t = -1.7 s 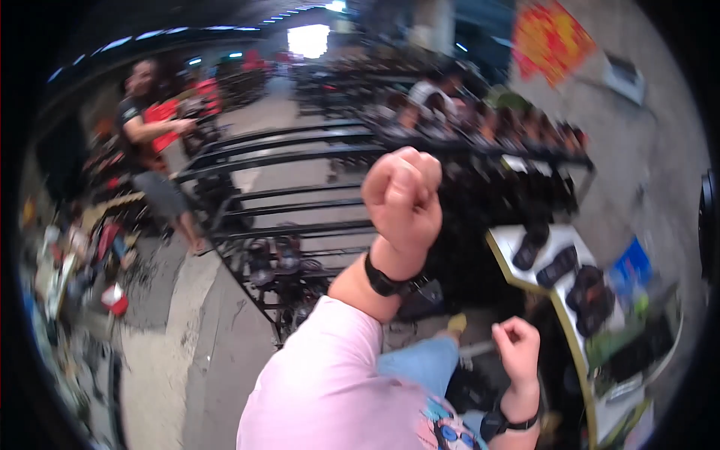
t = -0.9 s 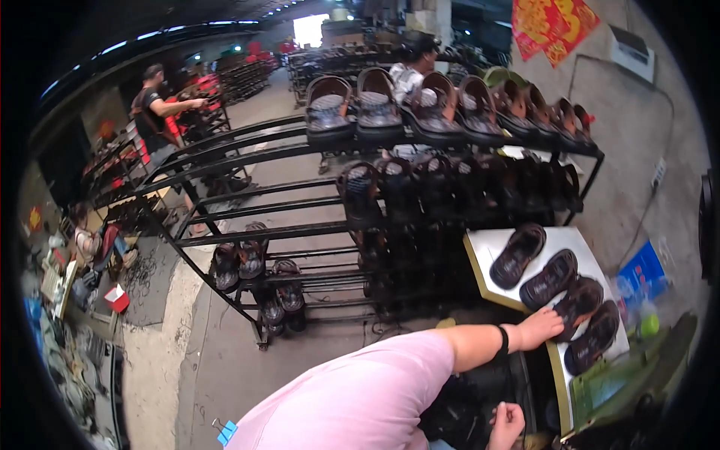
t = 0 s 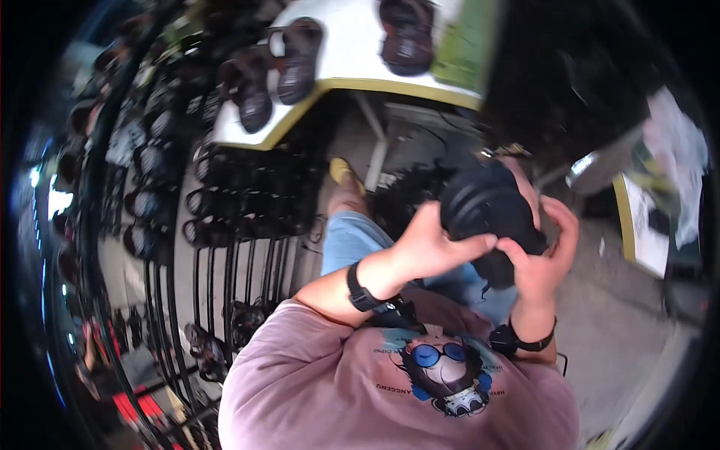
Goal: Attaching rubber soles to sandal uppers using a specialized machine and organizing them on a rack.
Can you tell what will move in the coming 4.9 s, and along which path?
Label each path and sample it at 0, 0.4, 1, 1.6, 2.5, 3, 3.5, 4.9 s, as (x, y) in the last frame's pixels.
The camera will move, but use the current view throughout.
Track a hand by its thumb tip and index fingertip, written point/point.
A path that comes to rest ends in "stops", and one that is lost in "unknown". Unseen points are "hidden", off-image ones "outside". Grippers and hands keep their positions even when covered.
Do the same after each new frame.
dark brown sandal: (492, 219) (534, 230) (466, 195) (442, 199) (479, 206) (442, 190) (458, 197) (345, 38)
left hand: (489, 255)/(494, 211) (516, 257)/(520, 199) (356, 193)/(377, 152) (401, 191)/(402, 144) (437, 221)/(431, 180) (294, 154)/(332, 129) (470, 201)/(457, 170) (398, 97)/(405, 73)
right hand: (500, 247)/(540, 221) (559, 294)/(547, 257) (521, 244)/(535, 195) (432, 225)/(444, 193) (421, 319)/(429, 310) (460, 239)/(455, 213) (460, 218)/(460, 189) (446, 212)/(449, 194)

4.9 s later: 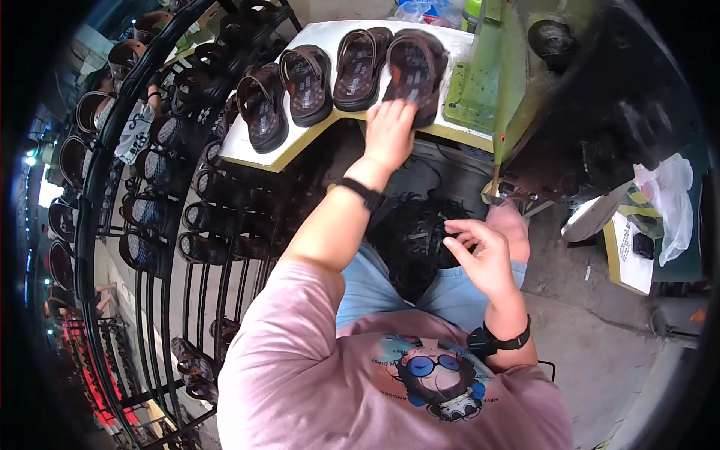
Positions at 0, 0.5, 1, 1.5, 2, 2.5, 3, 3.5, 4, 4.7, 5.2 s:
dark brown sandal: (413, 77) (441, 252) (526, 258) (465, 223) (452, 222) (465, 241) (490, 224) (489, 235) (476, 234) (479, 227) (490, 237)
left hand: (407, 131)/(416, 109) (442, 307)/(469, 221) (510, 261)/(514, 235) (416, 228)/(424, 197) (416, 228)/(418, 179) (441, 266)/(427, 217) (465, 251)/(470, 211) (399, 220)/(427, 190) (391, 222)/(400, 191) (471, 236)/(463, 204) (458, 233)/(456, 199)
right hand: (448, 242)/(451, 226) (446, 285)/(464, 239) (475, 355)/(472, 328) (523, 270)/(508, 232) (458, 256)/(465, 215) (475, 253)/(488, 234) (491, 222)/(524, 203) (503, 276)/(494, 256) (492, 277)/(485, 252) (452, 258)/(456, 224) (499, 253)/(522, 222)

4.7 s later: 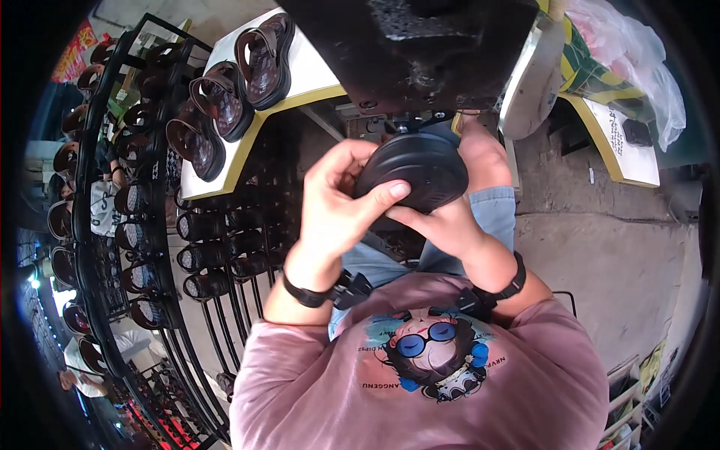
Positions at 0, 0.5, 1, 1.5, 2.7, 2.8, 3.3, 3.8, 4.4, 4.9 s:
dark brown sandal: (196, 143) (196, 143) (196, 143) (191, 131) (181, 380) (178, 379) (178, 379) (178, 379) hidden hidden
dark brown sandal: (224, 101) (224, 101) (224, 101) (233, 99) (165, 367) (168, 369) (168, 369) (168, 369) hidden hidden
dark brown sandal: (266, 62) (266, 62) (266, 62) (266, 62) (143, 420) (140, 411) hidden hidden hidden hidden
dark brown sandal: (413, 174) (431, 180) (322, 37) (283, 50) (131, 430) (129, 422) hidden hidden hidden hidden
dark brown sandal: hidden hidden hidden hidden (283, 384) (283, 384) (283, 384) (281, 358) (185, 258) (203, 141)
dark brown sandal: hidden hidden hidden hidden (249, 413) (249, 413) (261, 371) (270, 342) (210, 229) (230, 96)
dark brown sandal: hidden hidden hidden hidden (243, 442) (243, 442) (241, 389) (262, 343) (278, 123) (274, 69)
dark brown sandal: hidden hidden hidden hidden (229, 425) (229, 425) (218, 374) (238, 325) (297, 56) (315, 51)
white work lamp: (531, 79) (531, 79) (565, 110) hidden hidden hidden hidden hidden hidden (556, 114)
left hand: (407, 187)/(389, 156) (390, 190)/(380, 152) (342, 86)/(336, 60) (233, 98)/(219, 116) (173, 349)/(168, 362) (212, 383)/(212, 389) (236, 356)/(236, 356) (276, 334)/(277, 343) (226, 242)/(227, 232) (228, 178)/(219, 156)
right hand: (401, 217)/(400, 177) (455, 192)/(470, 148) (548, 182)/(614, 91) (284, 87)/(303, 60) (137, 429)/(137, 428) (138, 426)/(129, 419) (240, 360)/(232, 349) (256, 320)/(250, 303) (309, 109)/(326, 92) (329, 169)/(330, 134)

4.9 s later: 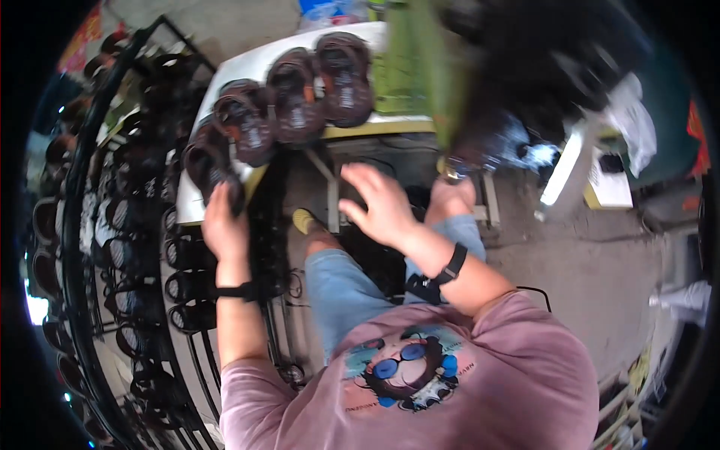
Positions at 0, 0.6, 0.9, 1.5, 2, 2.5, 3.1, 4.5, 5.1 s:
dark brown sandal: (214, 163) (496, 246) (506, 217) (405, 215) (437, 227) (459, 217) (427, 211) (195, 189) (222, 171)
dark brown sandal: (248, 121) (248, 121) (248, 121) (248, 121) (248, 121) (248, 121) (248, 121) (248, 121) (300, 226)
left hand: (231, 206)/(224, 182) (483, 263)/(477, 220) (472, 231)/(466, 208) (249, 202)/(274, 147) (418, 245)/(393, 199) (445, 239)/(430, 196) (316, 226)/(333, 196) (247, 216)/(213, 203) (320, 220)/(298, 215)
right hand: (344, 205)/(347, 171) (492, 264)/(520, 207) (529, 288)/(504, 243) (445, 250)/(438, 215) (433, 229)/(446, 193) (445, 221)/(479, 189) (453, 235)/(453, 205) (447, 225)/(451, 198) (413, 253)/(424, 209)

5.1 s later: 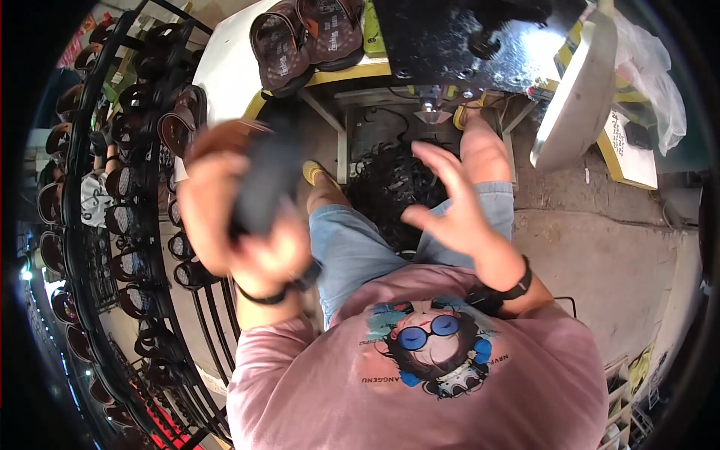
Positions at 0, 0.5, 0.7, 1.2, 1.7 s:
dark brown sandal: (257, 174) (502, 174) (496, 167) (380, 164) (411, 166)
left hand: (271, 166)/(245, 163) (483, 195)/(480, 166) (463, 182)/(459, 149) (211, 186)/(256, 109) (385, 198)/(345, 152)
right hand: (401, 205)/(415, 156) (471, 296)/(512, 261) (529, 258)/(508, 195) (443, 210)/(447, 160) (424, 193)/(436, 149)

